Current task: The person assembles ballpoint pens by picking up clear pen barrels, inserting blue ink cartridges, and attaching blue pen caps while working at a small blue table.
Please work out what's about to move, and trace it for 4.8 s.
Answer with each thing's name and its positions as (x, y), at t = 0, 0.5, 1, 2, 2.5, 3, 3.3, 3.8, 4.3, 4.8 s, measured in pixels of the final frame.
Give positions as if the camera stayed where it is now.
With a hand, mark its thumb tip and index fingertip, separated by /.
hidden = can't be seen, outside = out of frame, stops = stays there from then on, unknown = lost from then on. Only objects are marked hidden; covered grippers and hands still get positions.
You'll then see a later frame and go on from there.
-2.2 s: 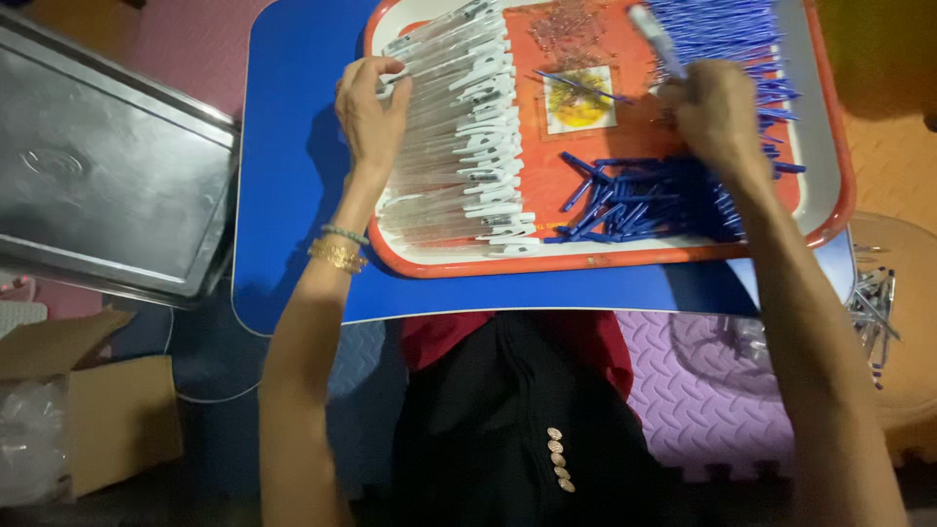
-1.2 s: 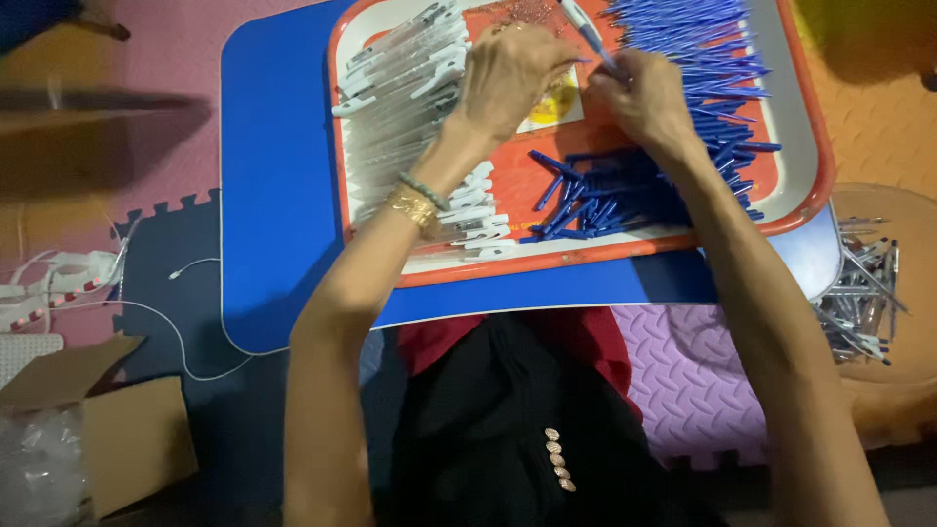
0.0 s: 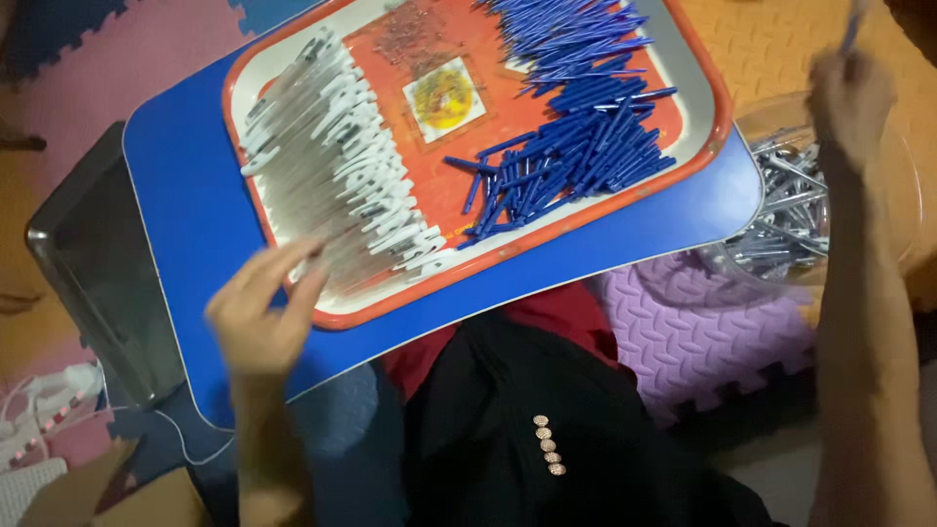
clear pen with white clip: (852, 29) hidden hidden hidden hidden hidden hidden hidden (243, 170) (463, 168)
bunch of clear pens: hidden hidden hidden hidden hidden (590, 186) (182, 313) (244, 282) (245, 301) (245, 301)
left hand: (327, 264)/(319, 245) (248, 357)/(243, 347) (274, 342)/(279, 329) (272, 319)/(269, 309) (275, 319)/(274, 309) (257, 326)/(224, 307) (279, 332)/(175, 289) (266, 287)/(224, 267) (236, 277)/(222, 264) (254, 304)/(238, 260)
right hand: (827, 50)/(819, 81) (777, 205)/(828, 210) (770, 227)/(830, 219) unknown

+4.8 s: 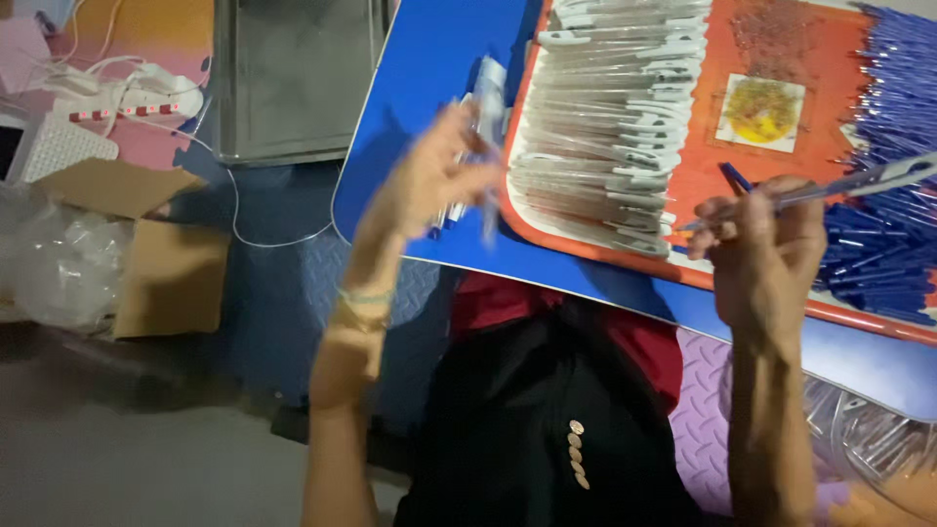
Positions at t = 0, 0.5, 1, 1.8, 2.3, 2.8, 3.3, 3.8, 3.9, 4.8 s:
clear pen with white clip: (820, 192) (787, 237) (769, 242) (694, 307) (790, 164) (927, 123) (892, 178) (879, 153) outside (770, 176)
clear pen with white clip: (490, 146) (605, 225) (613, 230) (611, 227) (624, 255) (620, 286) (619, 297) (622, 289) (614, 278) (665, 148)
blue pen cap: hidden hidden hidden hidden hidden (781, 186) (789, 194) (807, 161) (807, 161) hidden
thin blue ink cartridge: hidden hidden hidden hidden hidden (715, 222) (716, 240) (746, 232) (797, 200) hidden
left hand: (499, 168)/(504, 118) (609, 235)/(622, 206) (623, 245)/(635, 204) (621, 235)/(627, 197) (639, 268)/(660, 223) (635, 295)/(667, 244) (635, 306)/(671, 254) (642, 298)/(682, 247) (636, 285)/(672, 237) (672, 159)/(686, 138)
right hand: (750, 193)/(757, 191) (676, 226)/(701, 221) (652, 221)/(676, 220) (639, 237)/(644, 243) (702, 202)/(683, 201) (854, 147)/(838, 157) (842, 207)/(828, 209) (817, 197)/(806, 215) (907, 172)/(884, 197) (773, 175)/(791, 194)

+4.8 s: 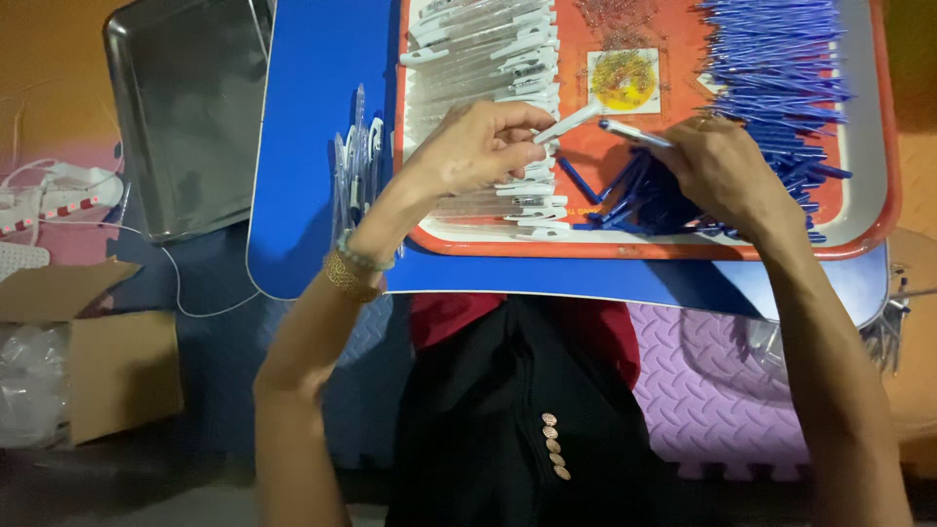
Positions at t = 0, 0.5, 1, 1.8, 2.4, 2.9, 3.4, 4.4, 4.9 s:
clear pen with white clip: (651, 141) (657, 69) (690, 56) (620, 27) (650, 47) (576, 151) (547, 178) (629, 218) (626, 233)
clear pen with white clip: (536, 141) (535, 79) (534, 14) (458, 64) hidden hidden hidden hidden hidden
clear pen with white clip: hidden hidden hidden hidden (342, 197) (379, 193) (480, 239) (504, 229) (507, 233)
left hand: (542, 150)/(554, 126) (596, 55)/(606, 76) (526, 33)/(535, 27) (444, 97)/(441, 63) (353, 152)/(336, 164) (312, 156)/(308, 150) (490, 248)/(497, 237) (521, 238)/(528, 201) (518, 236)/(523, 204)
right hand: (652, 139)/(676, 152) (612, 68)/(609, 78) (643, 71)/(633, 61) (632, 56)/(618, 46) (634, 73)/(632, 90) (538, 211)/(521, 179) (525, 216)/(514, 201) (535, 217)/(557, 210) (516, 221)/(530, 219)

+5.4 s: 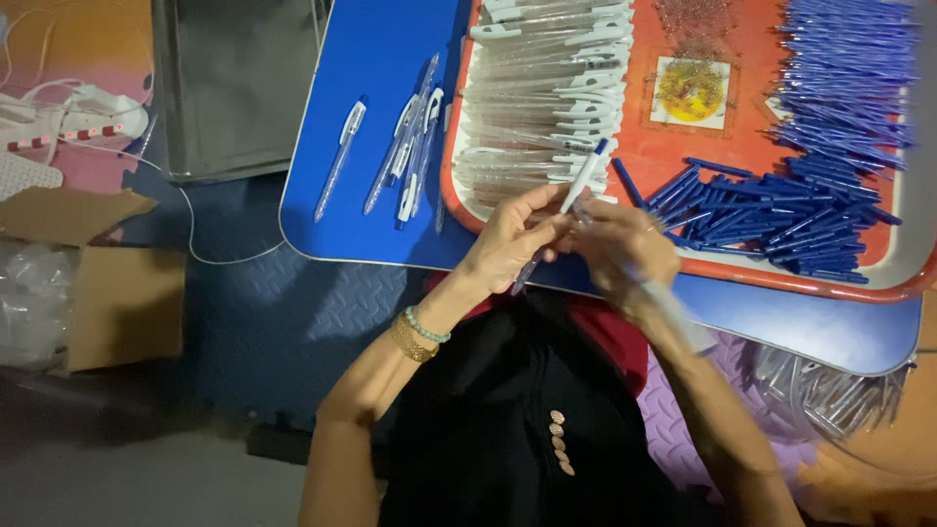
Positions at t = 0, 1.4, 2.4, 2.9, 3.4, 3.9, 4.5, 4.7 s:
clear pen with white clip: (644, 285) (806, 123) (793, 186) (894, 116) outside (835, 84) (797, 79) (801, 84)
clear pen with white clip: (561, 217) (565, 273) (573, 276) (575, 266) (580, 238) (548, 183) (561, 113) hidden
thin blue ink cartridge: hidden hidden (665, 229) (734, 200) (874, 160) (733, 156) (703, 145) (705, 150)
left hand: (574, 218)/(581, 188) (606, 256)/(633, 220) (622, 260)/(653, 229) (611, 258)/(641, 220) (621, 231)/(648, 200) (589, 182)/(597, 151) (577, 126)/(597, 98) (579, 78)/(593, 51)
right hand: (582, 227)/(587, 229) (732, 163)/(707, 173) (731, 215)/(729, 197) (830, 164)/(814, 194) outside/(918, 143) (799, 125)/(790, 149) (761, 114)/(758, 136) (772, 116)/(767, 143)

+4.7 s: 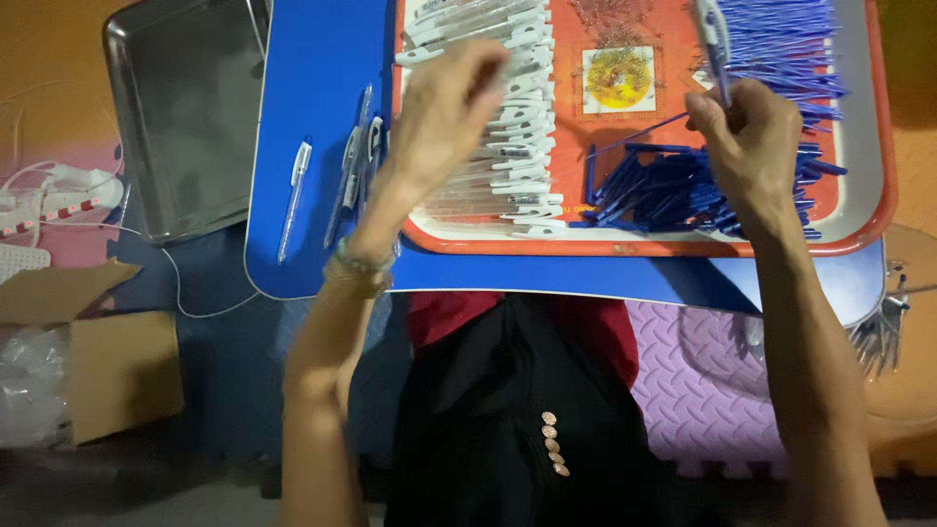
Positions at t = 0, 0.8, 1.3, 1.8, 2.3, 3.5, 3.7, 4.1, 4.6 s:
clear pen with white clip: (716, 56) (894, 30) (634, 114) (603, 119) (635, 66) (728, 164) (685, 179) (651, 205) (649, 211)
thin blue ink cartridge: (641, 133) (802, 98) hidden hidden hidden hidden hidden hidden hidden
clear pen with white clip: (294, 199) (294, 199) (294, 199) (294, 199) (294, 199) (391, 204) (468, 221) (495, 228) (516, 222)
left hand: (498, 88)/(504, 60) (447, 149)/(449, 126) (453, 145)/(450, 114) (420, 138)/(419, 105) (418, 100)/(381, 61) (391, 190)/(403, 148) (469, 203)/(491, 175) (496, 196)/(517, 197) (521, 204)/(538, 183)
right hand: (694, 91)/(698, 117) (850, 53)/(838, 75) (630, 138)/(641, 112) (609, 152)/(619, 124) (628, 117)/(645, 91) (656, 158)/(665, 160) (584, 190)/(606, 175) (547, 201)/(571, 195) (540, 204)/(555, 198)

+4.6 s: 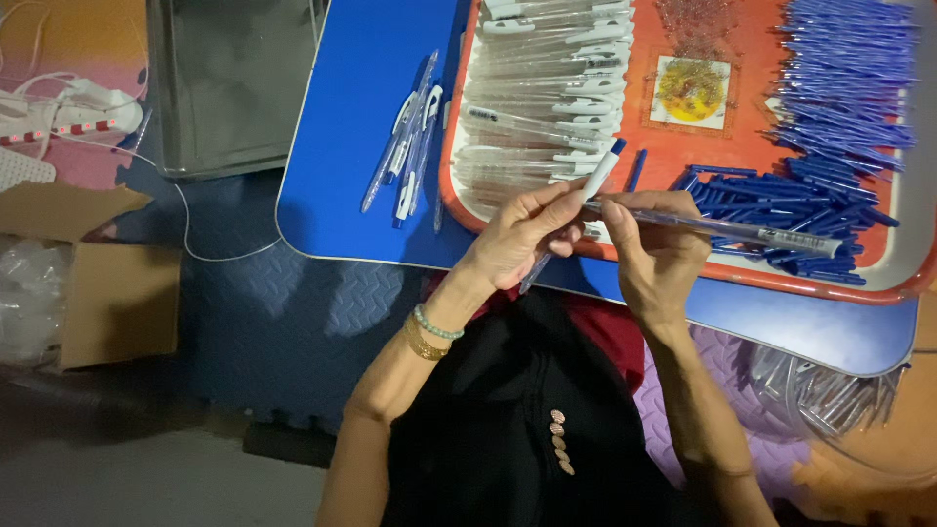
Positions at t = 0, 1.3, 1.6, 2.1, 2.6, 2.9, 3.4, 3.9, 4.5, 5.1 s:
clear pen with white clip: (717, 227) (715, 144) (881, 108) (798, 151) (822, 174) (931, 144) outside outside hidden hidden
clear pen with white clip: (571, 217) (580, 260) (578, 268) (571, 268) (587, 260) (590, 257) (633, 135) (614, 105) (582, 58) (527, 79)
thin blue ink cartridge: hidden hidden (672, 223) (663, 226) (694, 215) (734, 202) (890, 131) (882, 142) (889, 157) (875, 154)
left hand: (577, 198)/(596, 181) (605, 239)/(634, 212) (606, 256)/(640, 228) (601, 255)/(631, 229) (621, 242)/(654, 215) (625, 240)/(659, 220) (665, 129)/(684, 107) (652, 48)/(667, 68) (582, 23)/outside (490, 104)/(489, 64)
right hand: (603, 202)/(618, 199) (659, 194)/(652, 211) (812, 148)/(772, 176) (784, 196)/(770, 193) (747, 193)/(731, 177) (824, 151)/(791, 181) outside outside outside/(922, 173) (930, 147)/(898, 169)

